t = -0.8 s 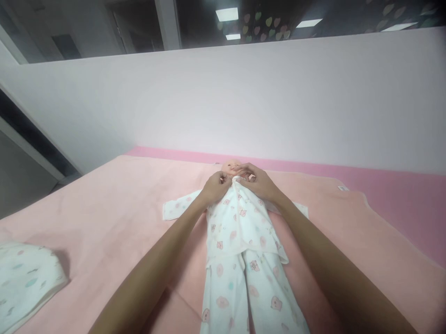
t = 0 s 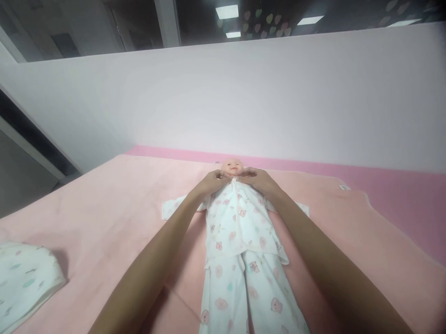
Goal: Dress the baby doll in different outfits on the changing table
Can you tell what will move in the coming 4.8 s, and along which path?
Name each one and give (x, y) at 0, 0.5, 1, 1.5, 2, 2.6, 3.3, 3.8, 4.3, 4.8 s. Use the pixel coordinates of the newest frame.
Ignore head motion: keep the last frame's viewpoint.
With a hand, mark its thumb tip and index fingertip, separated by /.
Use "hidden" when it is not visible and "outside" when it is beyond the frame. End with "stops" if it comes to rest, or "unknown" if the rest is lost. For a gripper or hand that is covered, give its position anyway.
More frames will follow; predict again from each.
left hand: (233, 180)/(229, 179) (235, 179)/(228, 180) (232, 182)/(228, 181) (232, 182)/(231, 182) (232, 183)/(233, 183) (233, 181)/(232, 184) (215, 180)/(214, 179) (171, 204)/(168, 204) (161, 198)/(158, 197) (188, 217)/(180, 222)
right hand: (235, 179)/(237, 175) (235, 180)/(239, 177) (233, 184)/(236, 184) (233, 184)/(237, 187) (233, 185)/(236, 184) (232, 182)/(234, 182) (254, 181)/(254, 177) unknown

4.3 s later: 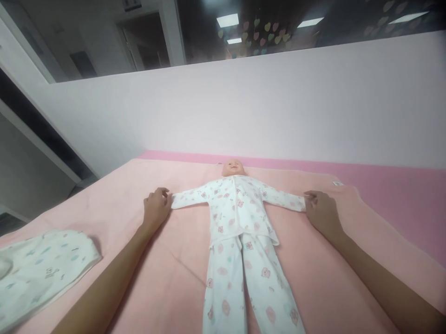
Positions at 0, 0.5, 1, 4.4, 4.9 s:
left hand: (171, 194)/(169, 193) (195, 208)/(188, 213) outside unknown
right hand: (306, 199)/(305, 194) (284, 211)/(286, 215) outside unknown

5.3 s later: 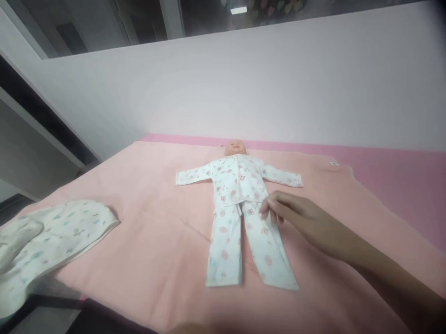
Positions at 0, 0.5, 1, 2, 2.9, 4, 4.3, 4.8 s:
right hand: (271, 202)/(264, 217) (242, 171)/(247, 176) (241, 175)/(242, 179) (242, 177)/(249, 175) (237, 163)/(240, 164) (239, 161)/(241, 165) (240, 162)/(239, 165) (236, 154)/(238, 156)

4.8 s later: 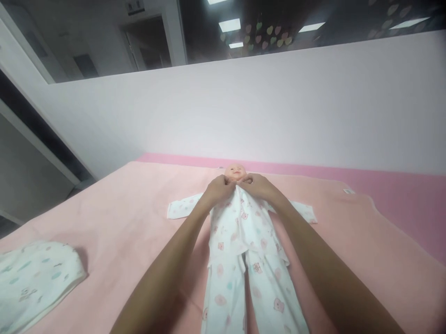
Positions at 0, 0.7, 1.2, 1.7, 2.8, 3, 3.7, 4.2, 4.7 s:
white pink-print baby pants: (249, 290) (249, 290) (249, 290) (249, 290) (249, 290) (249, 290) (248, 275) (252, 304) (259, 320)
left hand: (236, 184)/(230, 189) (236, 184)/(227, 191) (239, 181)/(231, 191) (235, 181)/(230, 185) (170, 237)/(168, 239) (209, 217)/(206, 203) (234, 232)/(225, 214) (235, 261)/(225, 233) (240, 297)/(221, 256)
right hand: (239, 184)/(240, 186) (237, 185)/(238, 188) (236, 184)/(238, 189) (242, 183)/(246, 183) (323, 245)/(334, 251) (285, 221)/(284, 209) (253, 233)/(261, 216) (261, 271)/(259, 230) (270, 302)/(269, 253)

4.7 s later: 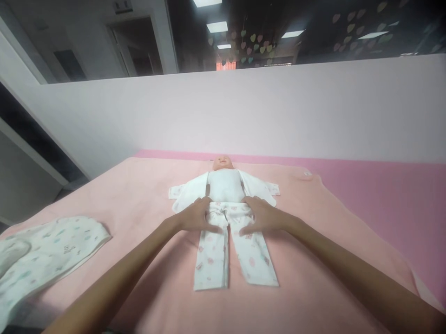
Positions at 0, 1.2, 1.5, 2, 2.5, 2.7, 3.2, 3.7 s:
white pink-print baby pants: (232, 237) (235, 256) (238, 268) (241, 311) outside hidden hidden hidden
left hand: (222, 230)/(211, 214) (226, 284)/(218, 240) (222, 287)/(219, 256) (225, 309)/(215, 309) outside/(217, 269) (229, 168)/(200, 162) (239, 133)/(213, 129) (249, 137)/(218, 150)
right hand: (241, 232)/(243, 210) (257, 283)/(254, 247) (255, 282)/(258, 264) (278, 300)/(263, 301) outside/(295, 289) unknown

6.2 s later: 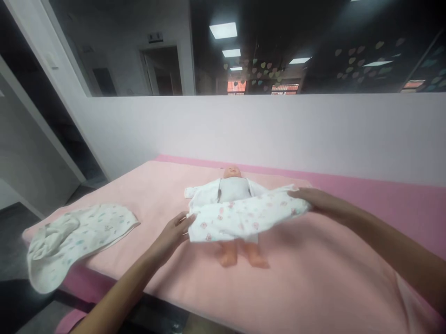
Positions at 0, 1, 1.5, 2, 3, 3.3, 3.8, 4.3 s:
white pink-print baby shirt: (233, 193) (233, 193) (233, 193) (233, 193) (233, 195) (233, 194) (226, 198) (225, 196)
white pink-print baby pants: (244, 217) (203, 216) (142, 188) (140, 192) stops
baby doll: (235, 193) (235, 193) (235, 193) (235, 193) (236, 201) (236, 202) (245, 199) (240, 200)
left hand: (197, 213)/(202, 213) (201, 201)/(203, 197) (146, 173)/(140, 177) (133, 182)/(125, 182) (217, 190)/(217, 184) (212, 188)/(214, 184) (208, 185)/(212, 184) (215, 184)/(212, 177)
right hand: (287, 198)/(287, 203) (212, 217)/(213, 201) (228, 206)/(229, 208) (236, 210)/(238, 214) (219, 191)/(219, 186) (217, 192)/(219, 184) (236, 180)/(236, 173) (226, 184)/(228, 176)

